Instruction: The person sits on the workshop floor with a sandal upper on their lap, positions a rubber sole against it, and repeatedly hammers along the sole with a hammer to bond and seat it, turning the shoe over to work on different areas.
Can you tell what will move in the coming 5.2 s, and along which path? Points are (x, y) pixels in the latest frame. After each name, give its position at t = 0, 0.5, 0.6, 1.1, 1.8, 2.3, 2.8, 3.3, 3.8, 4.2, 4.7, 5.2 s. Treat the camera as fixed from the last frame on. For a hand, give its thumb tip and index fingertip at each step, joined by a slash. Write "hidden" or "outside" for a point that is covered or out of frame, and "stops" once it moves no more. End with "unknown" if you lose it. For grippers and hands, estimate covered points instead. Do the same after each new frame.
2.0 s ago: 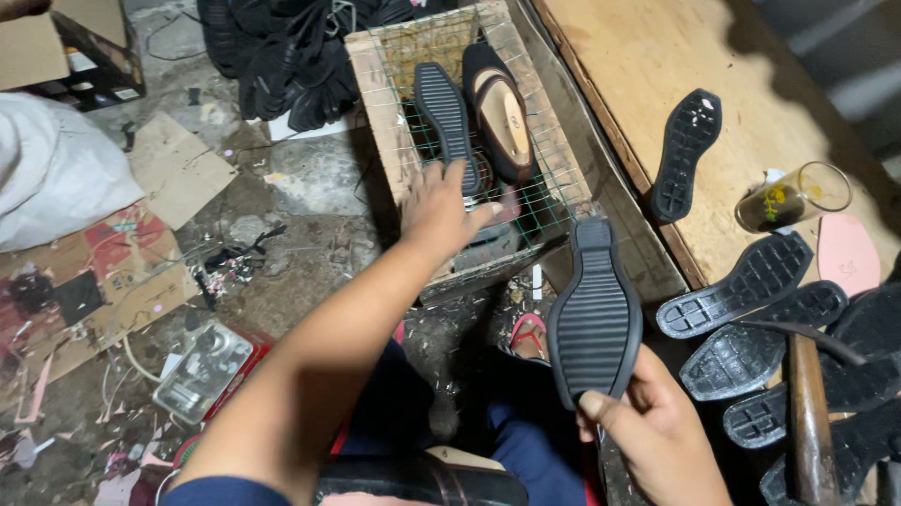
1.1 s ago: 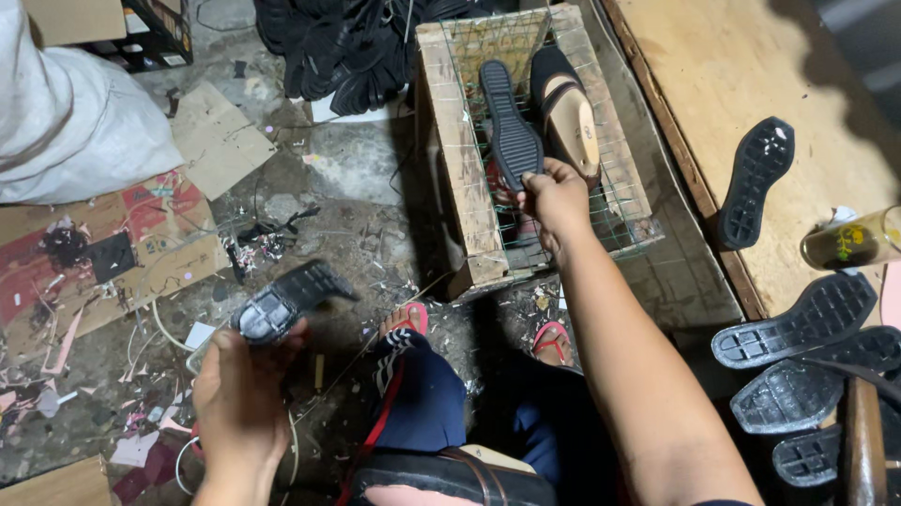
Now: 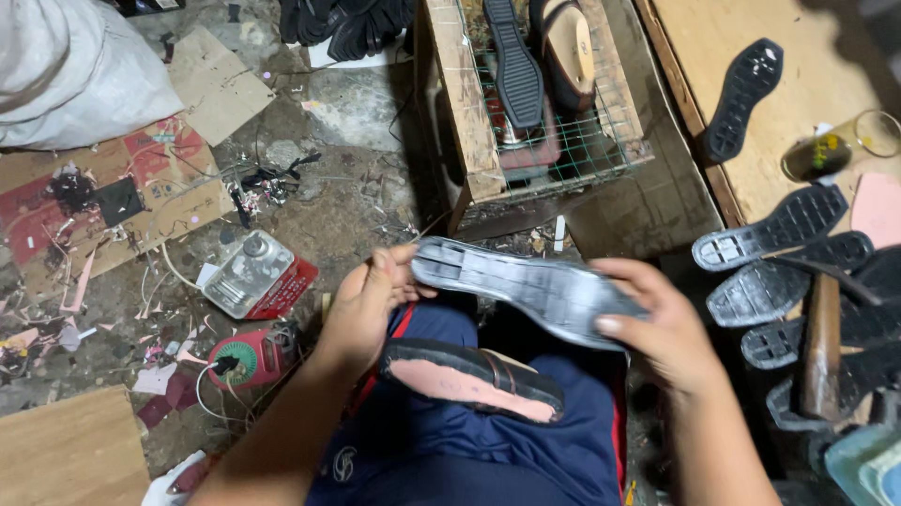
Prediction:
black ribbed rubber sole: (532, 290) (682, 400) (687, 402) (660, 393) (502, 372) (451, 350) (452, 356) (453, 367) (407, 274) (382, 277) (422, 296) (490, 373)
black shoe upper on a last with pink underside: (473, 381) (450, 362) (425, 342) (400, 331) (423, 326) (412, 329) (411, 332) (419, 328) (381, 310) (368, 312) (407, 317) (490, 344)
left hand: (389, 260)/(423, 259) (410, 351)/(401, 305) (401, 325)/(384, 272) (398, 296)/(399, 241) (415, 294)/(429, 241) (441, 339)/(434, 259) (438, 328)/(432, 264) (428, 320)/(427, 269) (331, 208)/(341, 202) (321, 219)/(326, 217) (347, 274)/(337, 254) (425, 382)/(433, 325)
right hand: (605, 333)/(599, 276) (719, 467)/(722, 404) (739, 440)/(743, 403) (695, 366)/(709, 342) (523, 367)/(507, 337) (477, 351)/(461, 325) (476, 352)/(462, 329) (473, 352)/(461, 336) (467, 366)/(462, 294) (438, 362)/(443, 297) (490, 377)/(506, 303) (571, 411)/(580, 388)

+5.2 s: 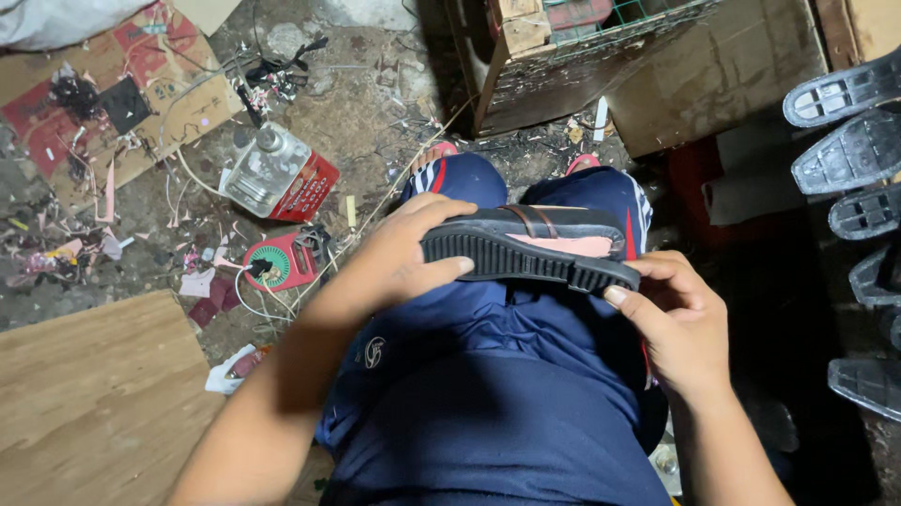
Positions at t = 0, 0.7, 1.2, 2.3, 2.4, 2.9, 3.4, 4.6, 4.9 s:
black ribbed rubber sole: (528, 260) (530, 255) (532, 254) (515, 300) (516, 294) (522, 285) (523, 287) (511, 240) (508, 242)
black shoe upper on a last with pink underside: (528, 229) (534, 222) (537, 223) (520, 230) (518, 223) (523, 222) (525, 224) (498, 210) (494, 211)
left hand: (459, 271)/(465, 212) (480, 264)/(482, 213) (510, 265)/(499, 215) (509, 169)/(535, 177) (513, 167)/(537, 178) (530, 172)/(552, 184) (530, 183)/(559, 189) (518, 247)/(510, 190) (509, 252)/(508, 195)
right hand: (614, 297)/(624, 273) (606, 264)/(616, 241) (603, 266)/(612, 241) (542, 295)/(558, 261) (544, 285)/(561, 254) (556, 263)/(571, 235) (556, 260)/(574, 237) (524, 269)/(542, 215) (518, 262)/(542, 236)

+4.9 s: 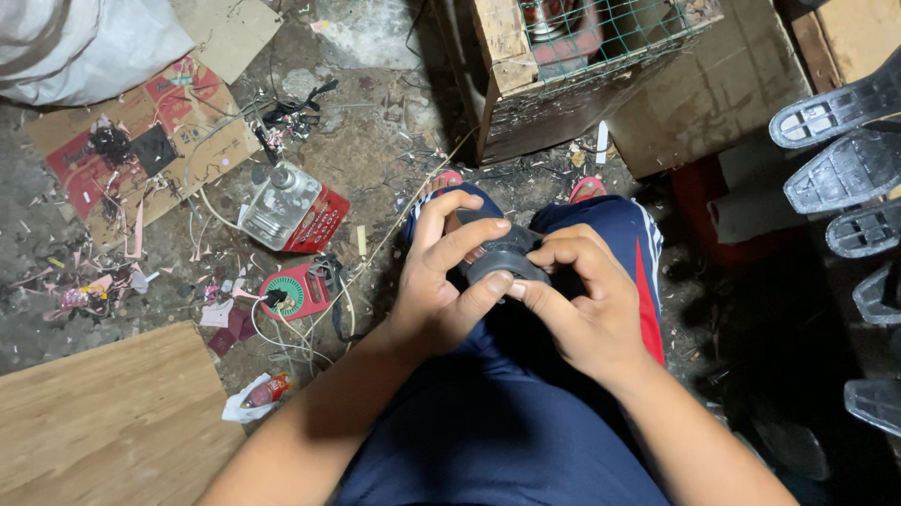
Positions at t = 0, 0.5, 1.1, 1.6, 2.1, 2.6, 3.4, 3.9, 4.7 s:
black ribbed rubber sole: (504, 270) (499, 272) (474, 287) (487, 296) (497, 286) (502, 286) (527, 287) (526, 276) (538, 283)
black shoe upper on a last with pink underside: (490, 240) (486, 242) (470, 263) (482, 269) (501, 254) (506, 254) (510, 259) (512, 249) (537, 249)
left hand: (505, 279)/(501, 225) (497, 278)/(496, 233) (465, 285)/(455, 254) (460, 290)/(453, 262) (450, 268)/(445, 244) (451, 268)/(446, 243) (480, 288)/(470, 248) (481, 274)/(468, 248) (537, 281)/(519, 227)
right hand: (515, 289)/(538, 263) (508, 291)/(526, 267) (475, 298)/(492, 270) (467, 301)/(483, 264) (521, 300)/(534, 257) (516, 284)/(534, 277) (498, 290)/(506, 274) (503, 282)/(526, 238) (555, 274)/(576, 259)

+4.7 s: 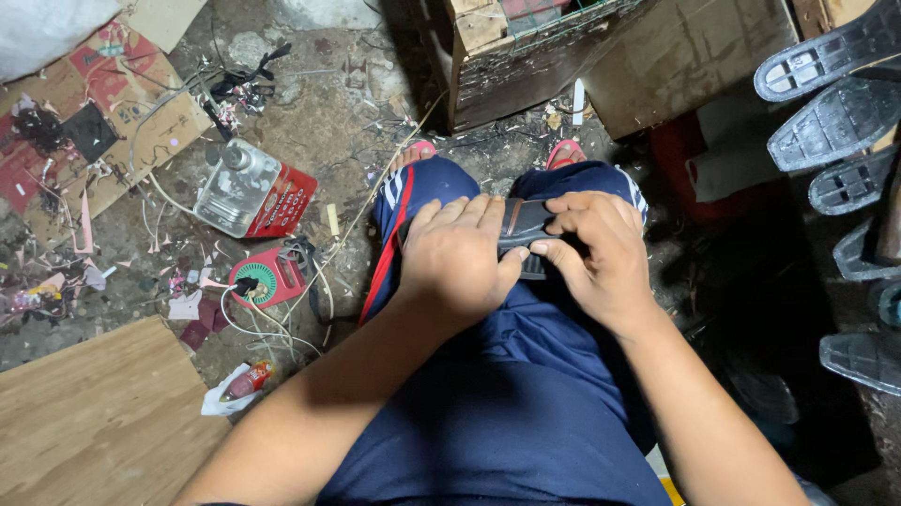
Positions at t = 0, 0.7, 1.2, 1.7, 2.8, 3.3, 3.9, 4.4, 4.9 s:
black ribbed rubber sole: (518, 259) (516, 262) (514, 266) (493, 277) (498, 275) (490, 276) (491, 276) (491, 198) (493, 265)
black shoe upper on a last with pink underside: (515, 222) (513, 226) (511, 232) (483, 242) (495, 246) (487, 247) (484, 247) (496, 225) (495, 238)
left hand: (517, 256)/(496, 200) (513, 259)/(498, 216) (511, 266)/(501, 216) (551, 282)/(547, 219) (564, 280)/(554, 235) (572, 301)/(553, 243) (558, 302)/(543, 243) (474, 202)/(451, 159) (464, 283)/(461, 236)
right hand: (536, 248)/(556, 231) (559, 254)/(574, 224) (554, 251)/(584, 226) (556, 260)/(575, 225) (579, 270)/(593, 243) (575, 271)/(597, 251) (576, 281)/(600, 262) (537, 318)/(590, 208) (518, 299)/(533, 241)

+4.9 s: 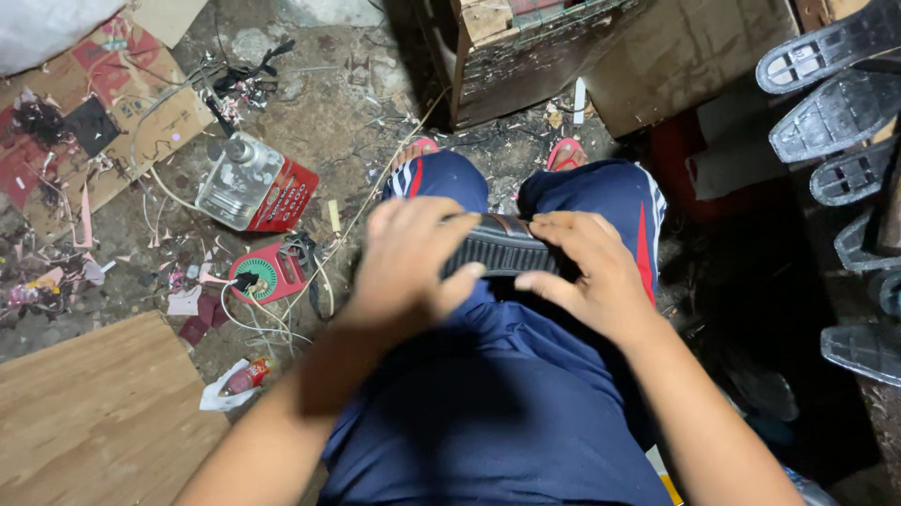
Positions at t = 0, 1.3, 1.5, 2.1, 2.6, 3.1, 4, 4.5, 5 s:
black ribbed rubber sole: (496, 256) (474, 274) (480, 275) (475, 280) (481, 272) (488, 269) (481, 275) (471, 274) (464, 277)
black shoe upper on a last with pink underside: (498, 229) (483, 249) (489, 249) (485, 254) (491, 248) (489, 240) (481, 250) (467, 246) (461, 247)
left hand: (467, 274)/(465, 227) (514, 273)/(510, 250) (507, 273)/(515, 242) (525, 286)/(513, 263) (528, 271)/(518, 242) (464, 269)/(462, 240) (473, 272)/(468, 239) (449, 269)/(441, 247) (443, 282)/(435, 230)
right hand: (520, 290)/(536, 232) (524, 284)/(558, 237) (541, 295)/(565, 250) (536, 289)/(567, 259) (534, 280)/(567, 248) (505, 273)/(515, 242) (492, 273)/(503, 247) (478, 278)/(480, 245) (485, 277)/(484, 245)

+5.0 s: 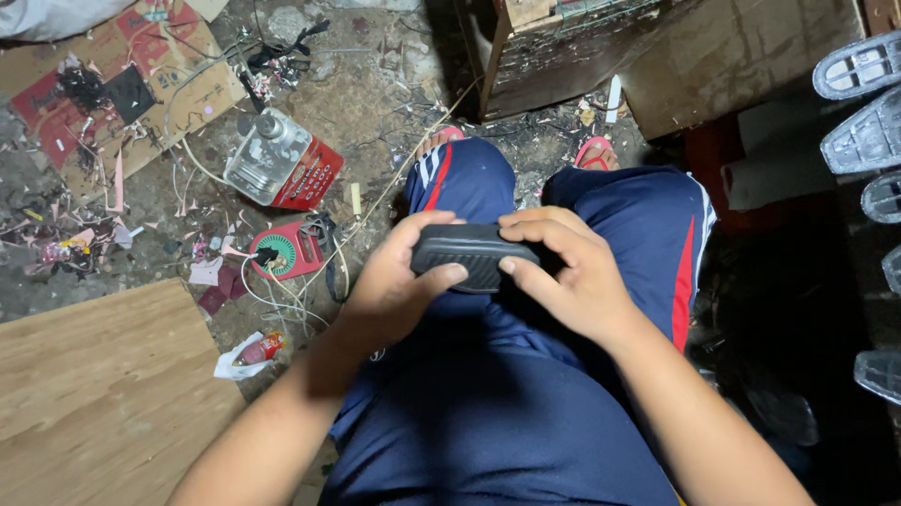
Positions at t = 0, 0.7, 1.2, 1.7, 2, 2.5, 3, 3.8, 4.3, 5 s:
black ribbed rubber sole: (481, 267) (512, 273) (515, 272) (549, 265) (557, 270) (521, 269) (515, 273) (511, 274) (514, 280) (617, 295)
black shoe upper on a last with pink underside: (481, 236) (516, 244) (521, 243) (556, 238) (565, 242) (527, 243) (521, 241) (517, 243) (524, 252) (605, 269)
left hand: (460, 270)/(457, 218) (513, 285)/(512, 230) (522, 288)/(512, 223) (558, 278)/(559, 198) (558, 278)/(567, 212) (519, 274)/(531, 229) (503, 261)/(512, 229) (503, 269)/(496, 238) (496, 285)/(499, 252) (604, 320)/(596, 229)
right hand: (503, 269)/(505, 236) (526, 282)/(553, 254) (531, 289)/(559, 269) (574, 271)/(586, 250) (574, 274)/(590, 251) (533, 277)/(551, 253) (525, 286)/(547, 247) (527, 287)/(551, 253) (531, 297)/(533, 242) (617, 322)/(641, 253)

